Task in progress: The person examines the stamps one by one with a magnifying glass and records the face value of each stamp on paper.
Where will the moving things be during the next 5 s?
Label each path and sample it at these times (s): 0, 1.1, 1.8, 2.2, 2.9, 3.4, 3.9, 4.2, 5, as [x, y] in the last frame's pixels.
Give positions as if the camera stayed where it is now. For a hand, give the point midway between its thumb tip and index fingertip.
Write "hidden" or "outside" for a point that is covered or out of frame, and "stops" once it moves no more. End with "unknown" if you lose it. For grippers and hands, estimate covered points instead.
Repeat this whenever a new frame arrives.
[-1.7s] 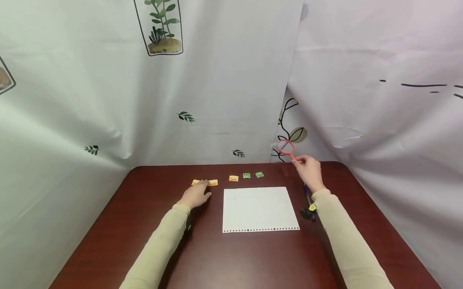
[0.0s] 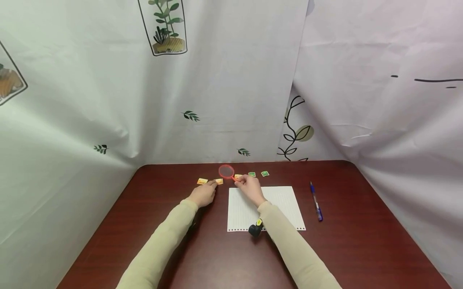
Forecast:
red magnifying glass: [229, 173] [225, 181] [225, 181] [225, 181] [227, 178] [247, 171] [273, 167] [290, 165] [323, 168]
right hand: [233, 184] [229, 191] [229, 191] [229, 191] [232, 187] [252, 181] [279, 176] [297, 175] [331, 180]

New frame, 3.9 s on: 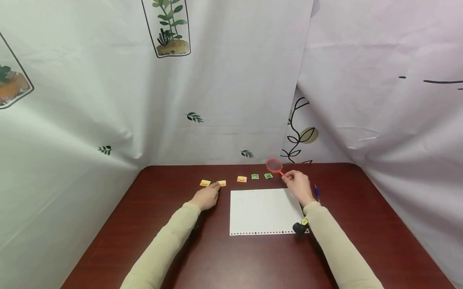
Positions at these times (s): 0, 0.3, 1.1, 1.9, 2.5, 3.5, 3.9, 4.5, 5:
red magnifying glass: [276, 169] [294, 167] [327, 171] [333, 185] stops
blue ballpoint pen: [318, 195] [318, 195] [318, 195] [318, 195] [318, 195] [318, 195] [318, 195] [318, 195] [318, 205]
left hand: [216, 192] [215, 192] [215, 192] [214, 192] [214, 192] [216, 192] [220, 193] [229, 198] [233, 202]
right hand: [283, 178] [301, 177] [336, 183] [342, 197] [340, 200] [340, 197] [334, 192] [321, 195] [315, 197]

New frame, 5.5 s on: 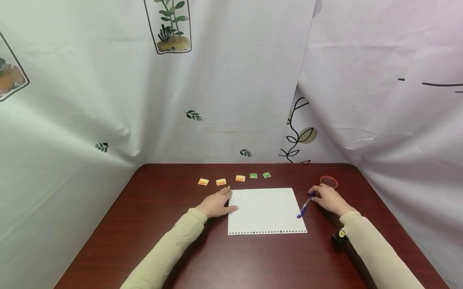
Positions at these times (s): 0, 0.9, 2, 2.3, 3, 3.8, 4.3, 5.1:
blue ballpoint pen: [307, 203] [292, 199] [290, 181] [289, 177] [294, 174] [273, 181] [265, 183] [261, 186]
right hand: [310, 199] [303, 200] [294, 192] [291, 189] [284, 184] [263, 188] [254, 191] [251, 193]

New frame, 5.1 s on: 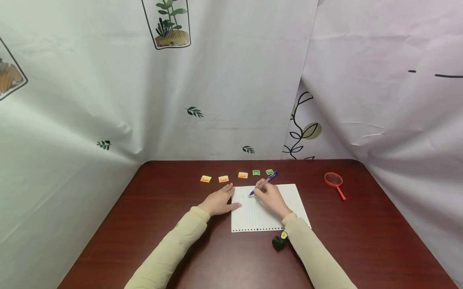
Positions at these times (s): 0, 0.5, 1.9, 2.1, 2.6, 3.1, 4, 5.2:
blue ballpoint pen: [263, 184] [265, 183] [268, 182] [268, 182] [270, 181] stops
right hand: [253, 191] [255, 190] [258, 188] [258, 188] [260, 188] [261, 187] stops

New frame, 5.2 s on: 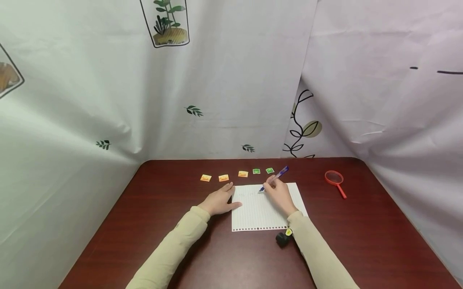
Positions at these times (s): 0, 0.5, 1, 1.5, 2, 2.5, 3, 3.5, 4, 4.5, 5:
blue ballpoint pen: [273, 179] [275, 177] [278, 177] [293, 179] [308, 184] [313, 194] [312, 199] [309, 202] stops
right hand: [264, 185] [264, 183] [266, 179] [283, 177] [298, 184] [304, 193] [305, 196] stops

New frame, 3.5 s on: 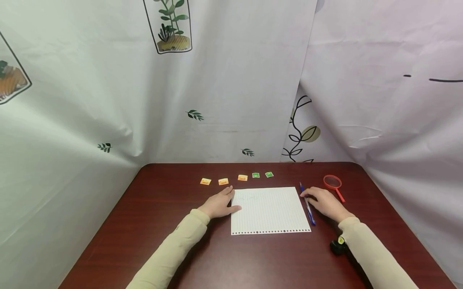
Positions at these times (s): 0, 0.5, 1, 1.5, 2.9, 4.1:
right hand: [304, 201] [303, 202] [304, 202] [304, 202] [342, 176] [341, 199]

